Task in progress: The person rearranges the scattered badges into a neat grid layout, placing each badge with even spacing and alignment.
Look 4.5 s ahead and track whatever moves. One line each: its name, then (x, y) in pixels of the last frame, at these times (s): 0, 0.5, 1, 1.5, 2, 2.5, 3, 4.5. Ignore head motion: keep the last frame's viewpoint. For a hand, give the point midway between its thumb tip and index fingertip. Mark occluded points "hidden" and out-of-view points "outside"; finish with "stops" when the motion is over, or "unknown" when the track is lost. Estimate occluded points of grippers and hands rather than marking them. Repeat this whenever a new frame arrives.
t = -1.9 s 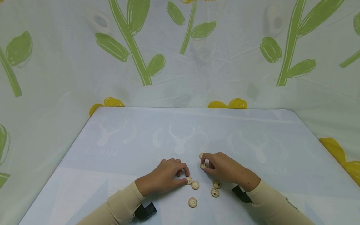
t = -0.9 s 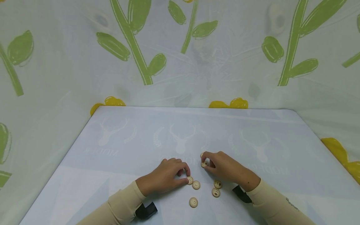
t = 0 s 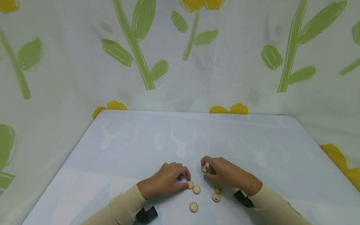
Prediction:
round wooden button badge with dark mark: (218, 189) (218, 189) (218, 189) (218, 189) (218, 188) (217, 187) (217, 187) (216, 180)
right hand: (202, 173) (205, 181) (210, 180) (215, 190) (217, 191) (216, 190) (215, 190) (214, 182)

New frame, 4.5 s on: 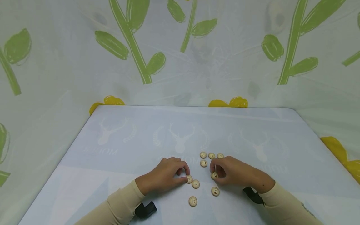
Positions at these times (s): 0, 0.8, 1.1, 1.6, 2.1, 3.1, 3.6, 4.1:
round wooden button badge with dark mark: (215, 176) (214, 169) (214, 168) (213, 166) stops
right hand: (213, 177) (212, 170) (212, 170) (212, 169) stops

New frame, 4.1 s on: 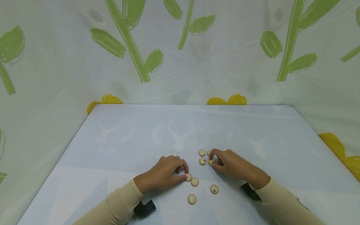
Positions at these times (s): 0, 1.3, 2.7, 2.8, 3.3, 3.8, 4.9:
right hand: (209, 164) (210, 165) (216, 187) (216, 188) (215, 192) stops

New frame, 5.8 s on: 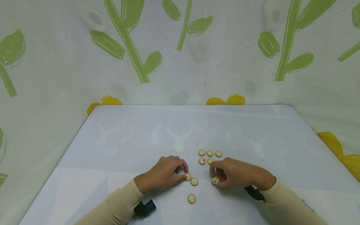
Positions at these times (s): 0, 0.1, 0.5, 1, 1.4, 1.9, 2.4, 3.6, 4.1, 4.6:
round wooden button badge with dark mark: (215, 181) (216, 179) (218, 173) (220, 168) (220, 166) (221, 164) stops
right hand: (214, 183) (214, 182) (216, 175) (218, 170) (219, 167) (220, 165) (219, 164) stops

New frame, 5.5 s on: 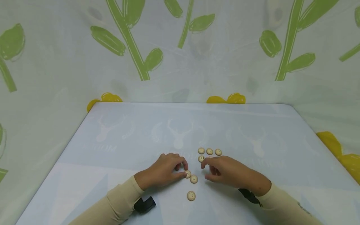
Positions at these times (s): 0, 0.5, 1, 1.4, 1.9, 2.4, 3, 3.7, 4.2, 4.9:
round wooden button badge: (193, 179) (193, 179) (193, 179) (194, 180) (198, 183) (201, 184) (203, 185) (208, 176) (210, 170) (216, 156)
right hand: (204, 175) (198, 183) (196, 185) (195, 185) (198, 187) (199, 186) (202, 187) (207, 178) (209, 172) (216, 159)

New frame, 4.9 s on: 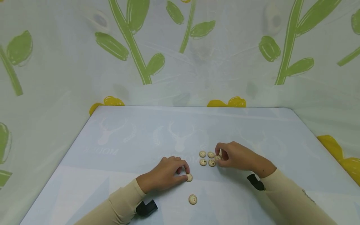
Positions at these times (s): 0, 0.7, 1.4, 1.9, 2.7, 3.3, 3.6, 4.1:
round wooden button badge: (218, 158) (218, 151) (218, 148) (218, 147) (218, 147) (217, 147) (217, 147) hidden
right hand: (217, 161) (217, 153) (217, 150) (216, 149) (216, 149) (215, 151) (212, 154) (208, 161)

